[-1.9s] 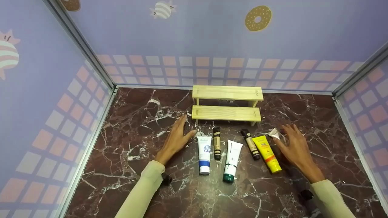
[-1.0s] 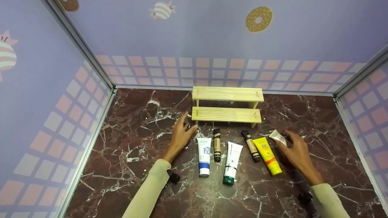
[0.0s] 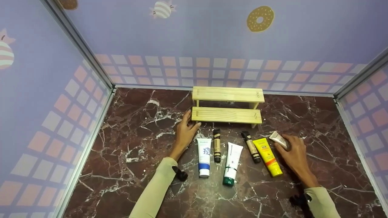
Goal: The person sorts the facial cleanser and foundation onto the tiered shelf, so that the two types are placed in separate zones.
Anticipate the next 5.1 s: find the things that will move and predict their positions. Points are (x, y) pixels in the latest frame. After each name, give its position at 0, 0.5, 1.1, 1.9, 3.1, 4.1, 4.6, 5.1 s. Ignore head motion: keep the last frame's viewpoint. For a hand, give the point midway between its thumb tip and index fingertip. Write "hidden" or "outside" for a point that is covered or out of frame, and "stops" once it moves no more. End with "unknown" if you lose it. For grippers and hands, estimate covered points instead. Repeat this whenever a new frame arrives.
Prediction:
beige BB cream tube: (279, 140) (280, 140) (281, 138) (280, 136) (273, 129) (271, 119) (267, 117) (264, 116)
right hand: (277, 137) (280, 138) (280, 137) (278, 136) (272, 128) (269, 118) (264, 116) (262, 115)

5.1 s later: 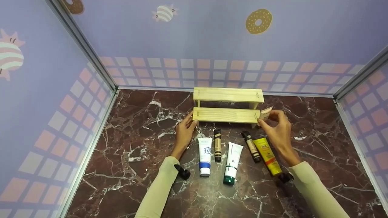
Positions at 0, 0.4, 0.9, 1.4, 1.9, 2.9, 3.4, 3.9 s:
beige BB cream tube: (264, 116) (260, 114) (250, 110) (243, 102) (234, 96) (218, 87) (214, 85) (210, 83)
right hand: (262, 115) (258, 113) (248, 108) (240, 100) (231, 94) (215, 84) (211, 82) (206, 80)

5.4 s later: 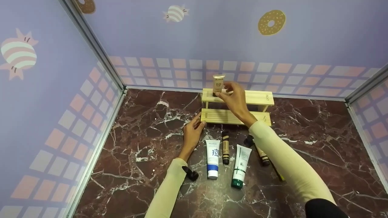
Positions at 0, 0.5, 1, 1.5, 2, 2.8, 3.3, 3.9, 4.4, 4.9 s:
right hand: (217, 87) (232, 93) (242, 103) (253, 110) (261, 118) (258, 133) (256, 137) (254, 140) stops

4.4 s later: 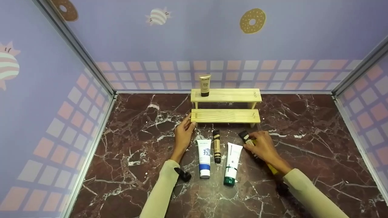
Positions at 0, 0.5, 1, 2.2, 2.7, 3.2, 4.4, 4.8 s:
black and tan foundation tube: (249, 144) (248, 143) (248, 141) (251, 132) (251, 125) (251, 117) (245, 103) (242, 97)
right hand: (245, 139) (245, 139) (244, 137) (247, 128) (249, 120) (249, 113) (242, 99) (239, 93)

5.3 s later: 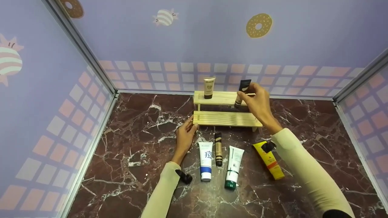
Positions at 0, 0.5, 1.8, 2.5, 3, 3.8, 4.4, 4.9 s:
black and tan foundation tube: (241, 93) (235, 88) stops
right hand: (239, 89) (232, 84) (232, 86) (242, 102) (240, 112) (236, 121) (228, 128) (224, 135)

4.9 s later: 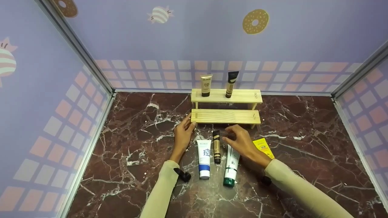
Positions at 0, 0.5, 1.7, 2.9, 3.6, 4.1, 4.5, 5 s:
black and tan foundation tube: (217, 147) (217, 147) (216, 147) (218, 143) (223, 137) (226, 132) (229, 130) (236, 126)
right hand: (222, 132) (217, 136) (212, 136) (215, 135) (220, 132) (224, 129) (227, 127) (233, 125)

